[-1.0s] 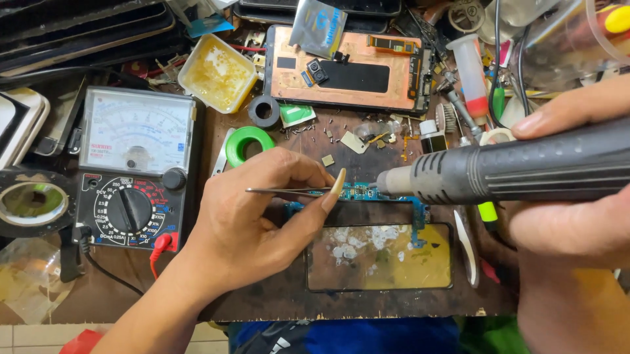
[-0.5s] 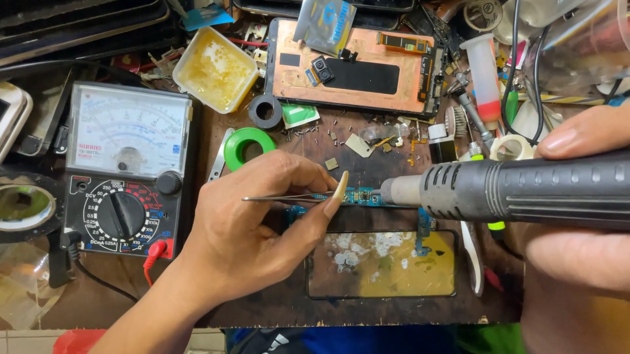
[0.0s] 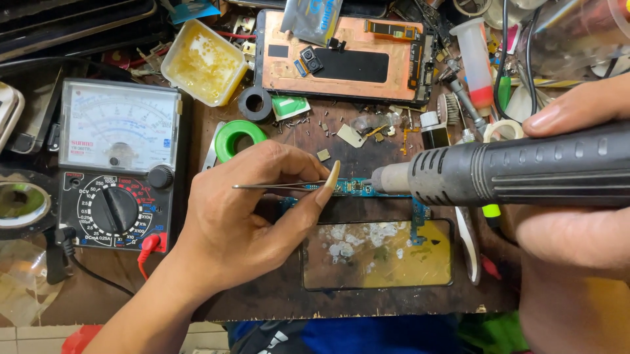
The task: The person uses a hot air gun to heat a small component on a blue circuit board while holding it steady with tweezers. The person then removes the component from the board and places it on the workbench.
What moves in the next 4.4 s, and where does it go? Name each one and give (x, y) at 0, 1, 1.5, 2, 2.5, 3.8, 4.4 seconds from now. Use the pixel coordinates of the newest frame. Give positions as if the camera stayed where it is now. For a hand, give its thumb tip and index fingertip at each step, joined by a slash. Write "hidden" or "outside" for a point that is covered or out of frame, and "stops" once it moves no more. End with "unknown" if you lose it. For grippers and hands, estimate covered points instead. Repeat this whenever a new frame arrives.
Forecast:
black and gray hot air gun: (507, 172) (508, 172) (509, 173) (509, 173) (526, 161) (546, 155) (536, 154)
right hand: (548, 136)/(553, 156) (505, 102)/(550, 145) (501, 105)/(569, 138) (596, 139)/(551, 142) (615, 117)/(569, 133) outside/(569, 122) outside/(583, 132)

